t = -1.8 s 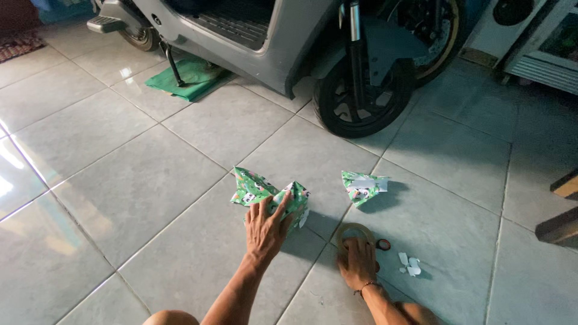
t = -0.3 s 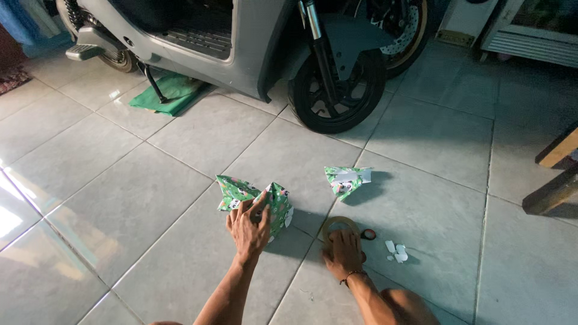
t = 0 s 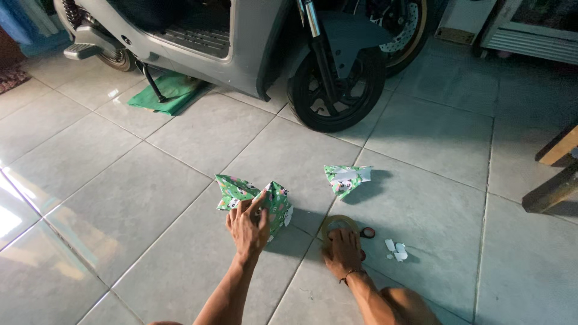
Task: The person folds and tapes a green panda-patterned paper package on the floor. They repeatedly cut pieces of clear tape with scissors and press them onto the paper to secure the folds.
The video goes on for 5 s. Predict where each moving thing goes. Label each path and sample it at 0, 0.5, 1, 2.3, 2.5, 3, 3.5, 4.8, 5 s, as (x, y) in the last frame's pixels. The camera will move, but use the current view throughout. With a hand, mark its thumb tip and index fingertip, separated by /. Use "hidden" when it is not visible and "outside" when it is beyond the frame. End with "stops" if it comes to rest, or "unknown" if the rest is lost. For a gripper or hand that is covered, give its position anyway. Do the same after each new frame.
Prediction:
green panda-patterned paper package: (257, 204) (271, 210) (272, 210) (265, 213) stops
roll of clear tape: (340, 230) (339, 228) (336, 219) (311, 226) (312, 228) (306, 219) (308, 203) (276, 188) (273, 188)
left hand: (267, 210)/(265, 191) (271, 230)/(268, 197) (281, 233)/(266, 195) (289, 230)/(286, 225) (289, 230)/(286, 224) (283, 223)/(288, 217) (289, 210)/(292, 206) (255, 195)/(255, 190) (254, 194)/(253, 186)
right hand: (323, 250)/(331, 238) (329, 245)/(330, 235) (328, 238)/(329, 229) (304, 247)/(307, 238) (305, 249)/(308, 238) (305, 241)/(306, 230) (301, 221)/(303, 209) (265, 210)/(264, 198) (264, 211)/(264, 199)

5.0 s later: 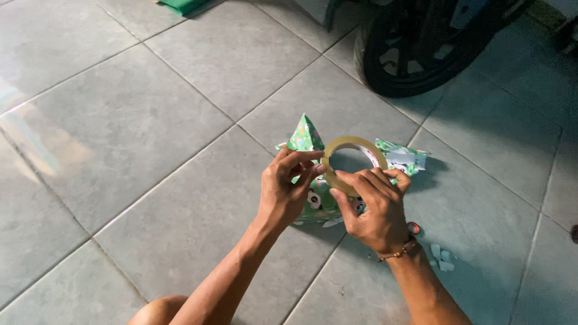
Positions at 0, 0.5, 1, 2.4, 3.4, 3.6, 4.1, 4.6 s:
roll of clear tape: (354, 165) (341, 179) (340, 173) (356, 193) (372, 225) (372, 225) (367, 229) (361, 232)
scissors with red and black handles: (412, 230) (412, 230) (412, 230) (398, 240) (375, 198) (374, 203) (384, 210) (410, 233)
left hand: (323, 166)/(322, 154) (308, 161)/(307, 159) (300, 152)/(298, 158) (343, 178)/(324, 161) (375, 196)/(361, 197) (368, 196)/(345, 188) (375, 202)/(347, 183) (367, 224)/(355, 185)
right hand: (334, 192)/(339, 178) (334, 186)/(334, 173) (335, 181)/(327, 162) (403, 238)/(408, 228) (383, 198)/(378, 182) (384, 198)/(374, 186) (381, 220)/(374, 196) (413, 252)/(402, 218)

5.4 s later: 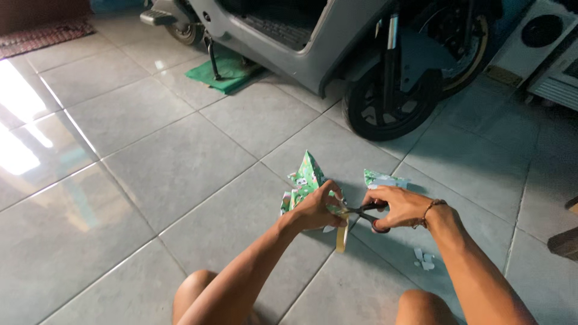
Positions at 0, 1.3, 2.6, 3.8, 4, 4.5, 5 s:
roll of clear tape: (342, 232) (340, 224) (339, 196) (359, 226) stops
scissors with red and black handles: (364, 212) (368, 207) (365, 243) stops
cut piece of clear tape: hidden (338, 203) (316, 179) (333, 189) (329, 190) (329, 186) hidden
left hand: (343, 227)/(338, 197) (340, 232)/(342, 202) (336, 187)/(319, 177) (328, 183)/(329, 188) (329, 184)/(330, 186) (321, 183)/(295, 157) (324, 206)/(316, 181)
right hand: (375, 228)/(368, 209) (377, 225)/(372, 216) (371, 209)/(374, 199) (338, 192)/(334, 191) (333, 188)/(332, 188) (333, 180)/(334, 183) (324, 197)/(334, 170)

